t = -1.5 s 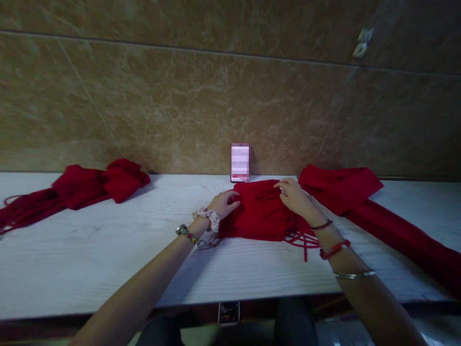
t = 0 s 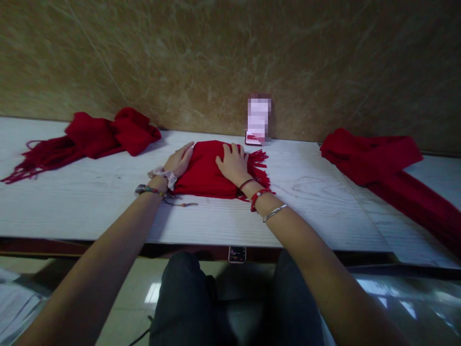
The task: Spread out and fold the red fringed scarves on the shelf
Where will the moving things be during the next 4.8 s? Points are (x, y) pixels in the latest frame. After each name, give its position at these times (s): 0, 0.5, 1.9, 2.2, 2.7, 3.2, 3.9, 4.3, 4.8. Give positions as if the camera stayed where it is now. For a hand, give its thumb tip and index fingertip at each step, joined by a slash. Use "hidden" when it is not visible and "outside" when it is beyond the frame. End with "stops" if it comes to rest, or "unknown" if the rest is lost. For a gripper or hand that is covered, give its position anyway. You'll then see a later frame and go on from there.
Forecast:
red fringed scarf: (209, 171) (214, 170) (224, 180) (225, 181) (208, 177) (184, 176) (180, 176) stops
left hand: (193, 148)/(194, 143) (192, 147)/(195, 142) (161, 159)/(156, 147) (208, 165)/(207, 152) (177, 162)/(177, 152) (242, 163)/(241, 154) (240, 164)/(239, 156) stops
right hand: (219, 158)/(224, 147) (235, 149)/(236, 147) (300, 160)/(299, 160) (268, 173)/(265, 162) (297, 173)/(287, 169) (268, 183)/(264, 186) (291, 172)/(285, 174) (301, 183)/(299, 186) (287, 186)/(283, 190)

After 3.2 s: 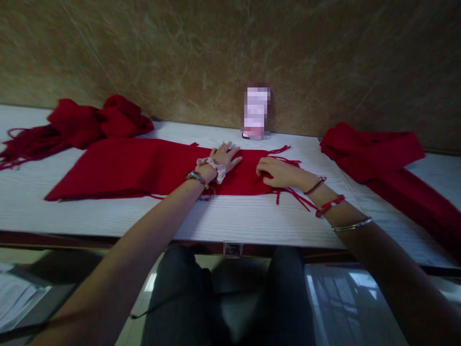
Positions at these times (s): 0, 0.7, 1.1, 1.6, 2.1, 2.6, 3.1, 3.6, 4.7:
red fringed scarf: (176, 169) (172, 169) (170, 169) (170, 168) (170, 169) (169, 168) (169, 169) (170, 168) (164, 167)
left hand: (238, 157)/(237, 147) (236, 158)/(235, 149) (234, 158)/(235, 150) (234, 158)/(235, 150) (235, 158)/(235, 150) (235, 158)/(236, 150) (235, 158)/(237, 151) (242, 165)/(243, 155) (248, 197)/(247, 186)
right hand: (263, 178)/(259, 181) (288, 167)/(282, 169) (297, 179)/(295, 182) (283, 181)/(280, 186) (280, 167)/(270, 171) (302, 157)/(295, 159) (306, 166)/(304, 171) (296, 163)/(291, 163) (264, 189)/(261, 188)

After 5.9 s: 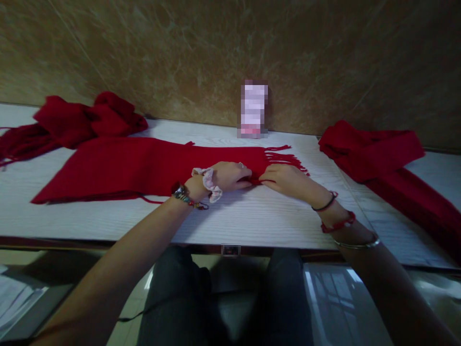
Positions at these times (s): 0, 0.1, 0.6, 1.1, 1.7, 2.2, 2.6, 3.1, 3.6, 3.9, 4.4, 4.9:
left hand: (249, 185)/(246, 181) (247, 186)/(249, 179) (240, 177)/(250, 178) (237, 183)/(248, 185) (240, 189)/(250, 185) (245, 180)/(253, 185) (240, 172)/(251, 171) (238, 175)/(246, 176) (237, 183)/(246, 183) (236, 181)/(245, 180) (238, 184)/(244, 183) (243, 199)/(252, 186)
right hand: (263, 181)/(259, 183) (265, 178)/(260, 180) (271, 177)/(267, 180) (269, 185)/(266, 188) (271, 187)/(267, 190) (266, 190)/(266, 187) (260, 174)/(257, 176) (259, 174)/(259, 176) (262, 182)/(258, 183) (265, 176)/(257, 177) (264, 181)/(264, 184) (266, 186)/(263, 191)

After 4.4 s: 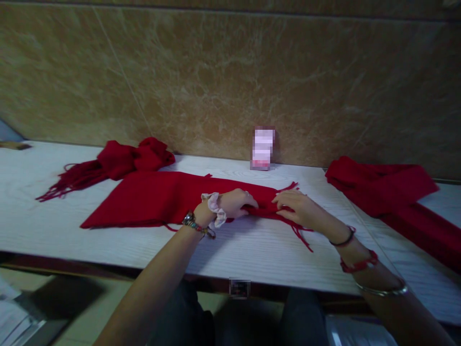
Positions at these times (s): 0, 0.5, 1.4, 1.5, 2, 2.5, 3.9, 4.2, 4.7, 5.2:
left hand: (251, 214)/(257, 213) (256, 229)/(264, 216) (257, 231)/(262, 196) (257, 232)/(261, 200) (256, 230)/(259, 202) (256, 229)/(259, 201) (255, 232)/(258, 203) (259, 222)/(260, 198) (259, 222)/(259, 199) (267, 222)/(265, 209)
right hand: (276, 212)/(276, 215) (278, 217)/(275, 222) (277, 195)/(278, 197) (279, 195)/(280, 196) (279, 215)/(283, 217) (283, 212)/(285, 215) (284, 237)/(283, 228) (277, 232)/(276, 236) (272, 243)/(269, 232) (285, 209)/(276, 211)

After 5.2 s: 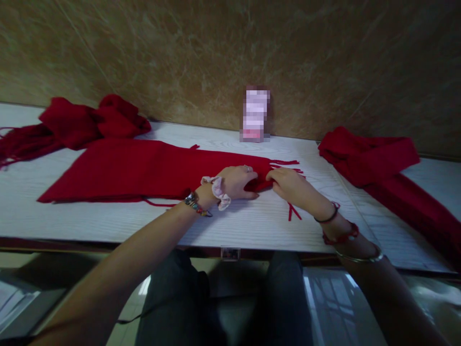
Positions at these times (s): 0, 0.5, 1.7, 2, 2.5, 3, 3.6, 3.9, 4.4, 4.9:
left hand: (256, 194)/(254, 182) (252, 183)/(254, 182) (249, 191)/(258, 194) (252, 203)/(265, 204) (256, 212)/(264, 205) (255, 220)/(263, 206) (256, 206)/(266, 202) (252, 186)/(260, 180) (249, 188)/(255, 176) (255, 182)/(259, 169)
right hand: (275, 182)/(266, 184) (269, 182)/(264, 184) (273, 191)/(270, 196) (276, 206)/(273, 208) (265, 165)/(264, 163) (268, 157)/(266, 158) (275, 172)/(268, 172) (273, 183)/(268, 185) (310, 182)/(308, 186) (282, 174)/(280, 178)

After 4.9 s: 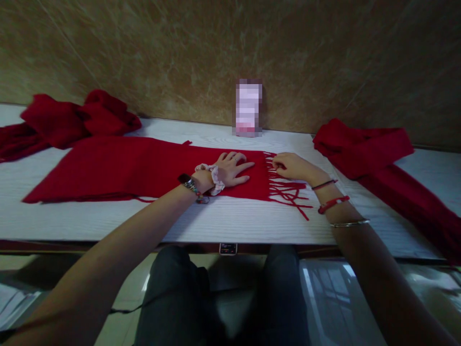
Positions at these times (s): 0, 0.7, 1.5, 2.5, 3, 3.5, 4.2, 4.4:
right hand: (277, 168)/(275, 172) (282, 164)/(282, 168) (302, 177)/(299, 180) (265, 188)/(261, 192) (265, 185)/(262, 188) (263, 193)/(259, 186) (265, 178)/(258, 179) (263, 176)/(259, 177)

